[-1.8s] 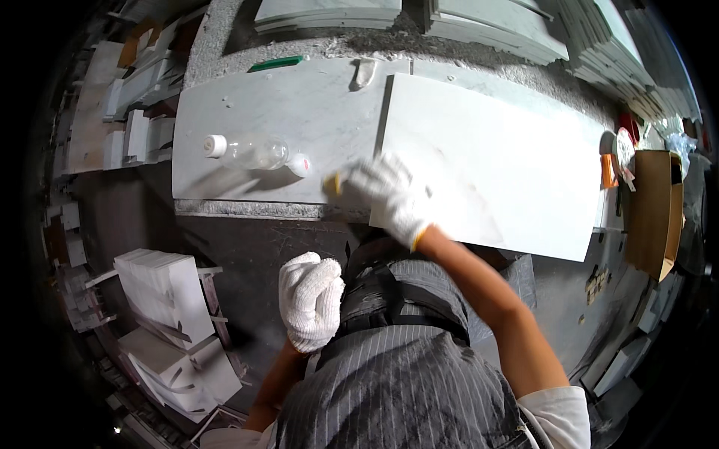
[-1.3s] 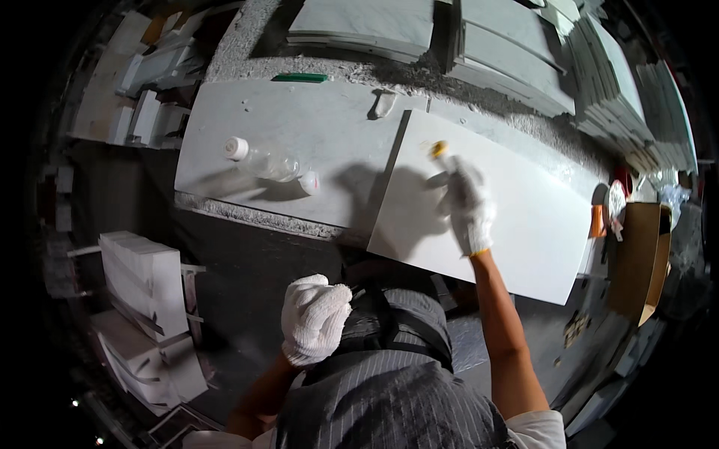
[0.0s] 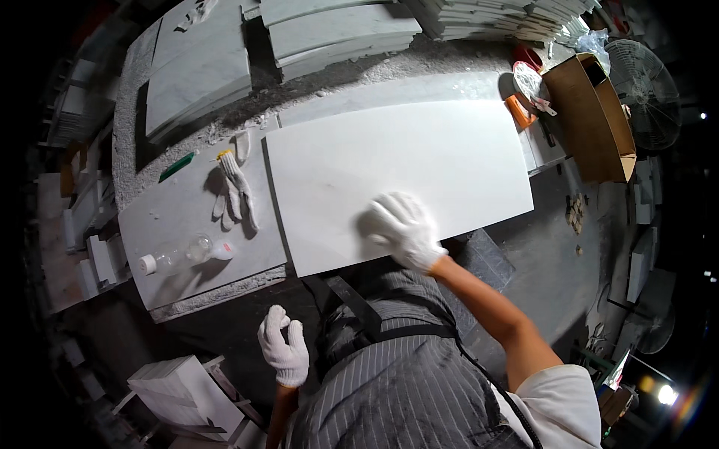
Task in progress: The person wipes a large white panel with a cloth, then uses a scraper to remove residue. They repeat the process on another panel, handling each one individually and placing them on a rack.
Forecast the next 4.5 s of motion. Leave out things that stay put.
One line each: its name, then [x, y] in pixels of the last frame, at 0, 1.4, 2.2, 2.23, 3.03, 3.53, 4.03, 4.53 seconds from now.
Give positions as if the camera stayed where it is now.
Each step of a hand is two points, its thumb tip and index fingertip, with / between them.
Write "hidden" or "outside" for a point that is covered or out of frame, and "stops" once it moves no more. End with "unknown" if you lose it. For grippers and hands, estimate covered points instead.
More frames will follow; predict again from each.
large white marble slab: [399, 180] [393, 202] [389, 153] [386, 152] [382, 135] [387, 151] [387, 161] [381, 160]
left hand: [292, 324]/[277, 309] [370, 334]/[362, 329] [357, 306]/[349, 298] [356, 306]/[348, 298] [335, 262]/[355, 261] [364, 252]/[372, 255] [375, 244]/[382, 251] [374, 247]/[382, 257]
right hand: [375, 238]/[377, 205] [525, 188]/[529, 183] [530, 180]/[534, 171] [528, 179]/[532, 170] [534, 191]/[531, 181] [533, 182]/[529, 173] [535, 177]/[531, 173] [480, 167]/[486, 143]

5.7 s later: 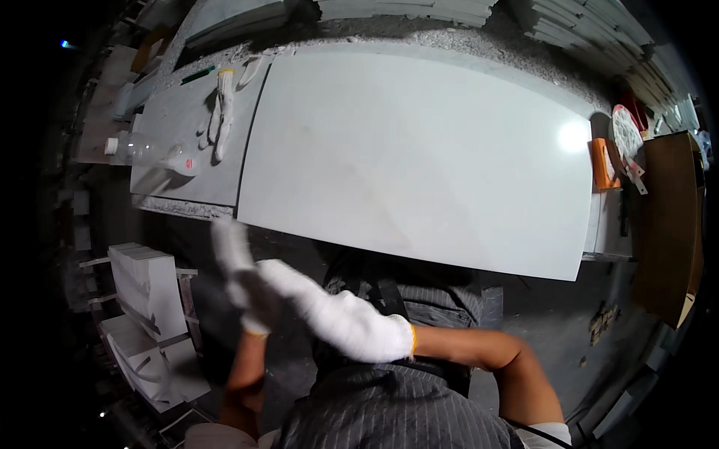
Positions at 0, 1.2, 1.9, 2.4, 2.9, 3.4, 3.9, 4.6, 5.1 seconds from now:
flat metal scraper blade: [637, 178] [637, 178] [631, 174] [637, 178] [634, 175] [634, 176] [635, 175] [635, 167] [489, 177]
left hand: [293, 284]/[278, 240] [284, 272]/[279, 257] [404, 285]/[413, 266] [395, 276]/[402, 259] [400, 278]/[409, 261] [400, 280]/[405, 264] [401, 280]/[406, 263] [427, 285]/[435, 269] [408, 181]/[411, 151]
right hand: [281, 322]/[276, 290] [377, 264]/[380, 231] [639, 180]/[642, 176] [650, 188]/[650, 182] [646, 184]/[645, 178] [647, 186]/[645, 180] [647, 187]/[644, 181] [653, 195]/[648, 182] [522, 190]/[517, 183]

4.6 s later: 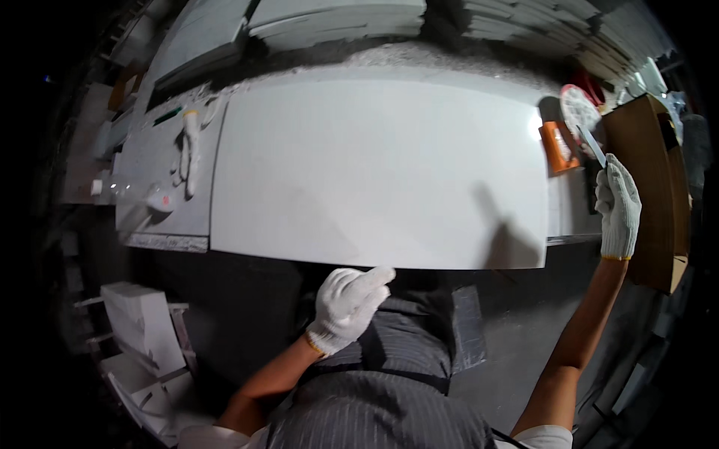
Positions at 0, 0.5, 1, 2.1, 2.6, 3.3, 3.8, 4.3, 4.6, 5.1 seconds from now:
flat metal scraper blade: [592, 146] [427, 180] [375, 166] [364, 159] [399, 193] [391, 185] [381, 183] [332, 95] [311, 85] [312, 72]
left hand: [384, 290]/[388, 274] [356, 195]/[355, 167] [351, 252]/[346, 236] [357, 252]/[350, 233] [351, 252]/[349, 235] [353, 250]/[347, 233] stops
right hand: [614, 170]/[608, 159] [465, 188]/[463, 182] [412, 176]/[414, 170] [407, 170]/[410, 160] [444, 201]/[444, 196] [436, 197]/[439, 192] [426, 192]/[429, 188] [368, 95]/[367, 95] [342, 82]/[341, 85] [360, 82]/[364, 73]

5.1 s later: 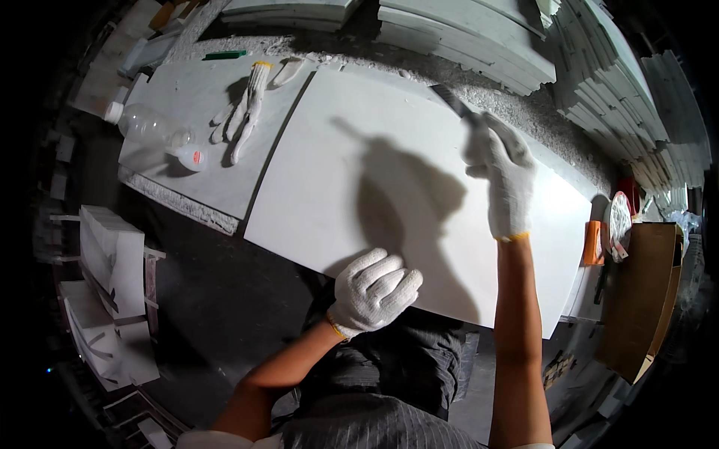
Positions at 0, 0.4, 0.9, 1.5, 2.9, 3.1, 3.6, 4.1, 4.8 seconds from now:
flat metal scraper blade: [453, 102] [508, 269] [505, 288] [472, 257] [437, 199] [445, 194] [438, 196] stops
small squeeze bottle with red label: [190, 157] [190, 157] [183, 145] [265, 201] [336, 211] stops
left hand: [416, 291]/[420, 277] [252, 218]/[225, 207] [199, 143]/[181, 149] [279, 206]/[269, 189] [356, 221]/[334, 195] [356, 219]/[336, 195] [349, 217]/[337, 195] [356, 220]/[337, 198] [349, 217]/[334, 197]
right hand: [487, 134]/[484, 120] [503, 291]/[488, 270] [501, 308]/[492, 299] [483, 281]/[478, 255] [453, 235]/[451, 207] [457, 229]/[453, 203] [453, 232]/[449, 207] stops

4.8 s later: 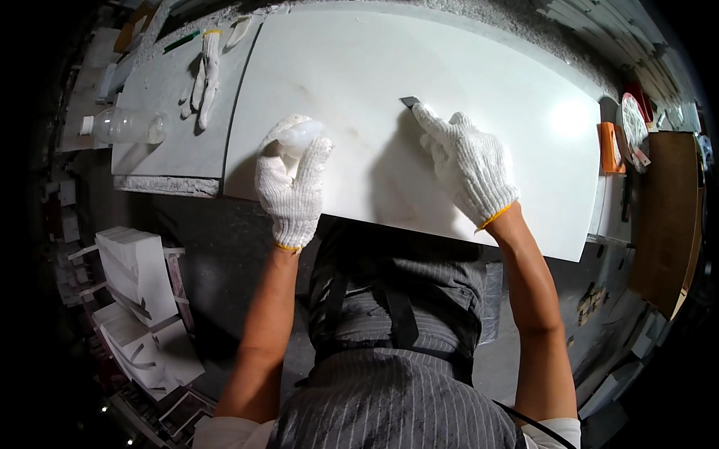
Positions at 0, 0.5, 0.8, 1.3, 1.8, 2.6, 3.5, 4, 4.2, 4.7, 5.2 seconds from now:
flat metal scraper blade: [412, 104] [414, 103] [414, 112] [440, 152] stops
small squeeze bottle with red label: [299, 136] [299, 132] [297, 129] [355, 100] [367, 98] [370, 97] [371, 98] [371, 98] [372, 97] [372, 97] [363, 97]
left hand: [319, 143]/[298, 127] [324, 140]/[302, 123] [318, 136]/[299, 115] [345, 114]/[348, 81] [349, 111]/[361, 80] [346, 107]/[366, 79] [345, 107]/[367, 80] [345, 106]/[366, 81] [346, 107]/[366, 80] [346, 105]/[368, 82] [349, 105]/[361, 79]
right hand: [436, 140]/[424, 109] [436, 139]/[429, 110] [437, 150]/[427, 119] [448, 200]/[452, 162] stops

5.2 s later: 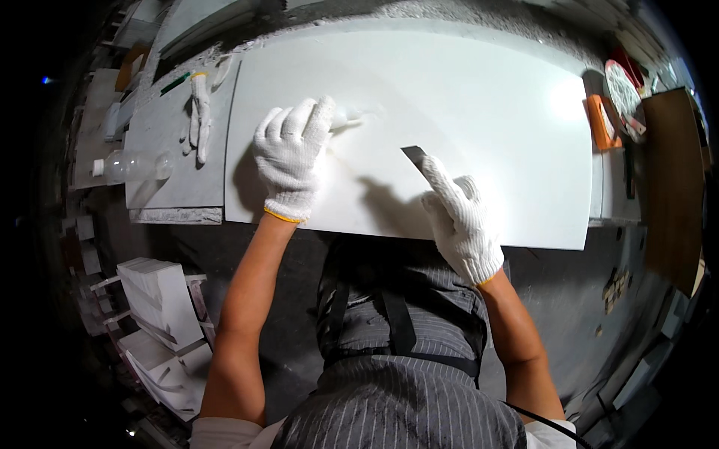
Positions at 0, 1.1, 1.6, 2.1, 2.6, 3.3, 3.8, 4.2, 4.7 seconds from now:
flat metal scraper blade: [416, 156] [345, 53] [351, 39] [628, 102] [615, 94] [616, 89] [439, 34] [343, 40] [346, 48]
small squeeze bottle with red label: [336, 117] [249, 88] [253, 89] [238, 89] [239, 82] [239, 92] [251, 87] stops
left hand: [326, 126]/[329, 100] [266, 87]/[247, 85] [268, 94]/[244, 91] [256, 90]/[230, 80] [255, 82]/[243, 78] [257, 91]/[236, 82] [265, 88]/[241, 87] [270, 91]/[244, 89] [271, 90]/[244, 90]
right hand: [433, 199]/[431, 157] [372, 70]/[361, 49] [382, 60]/[363, 34] [625, 118]/[632, 105] [619, 110]/[621, 104] [620, 107]/[624, 94] [449, 49]/[447, 31] [367, 55]/[353, 35] [370, 62]/[361, 42]

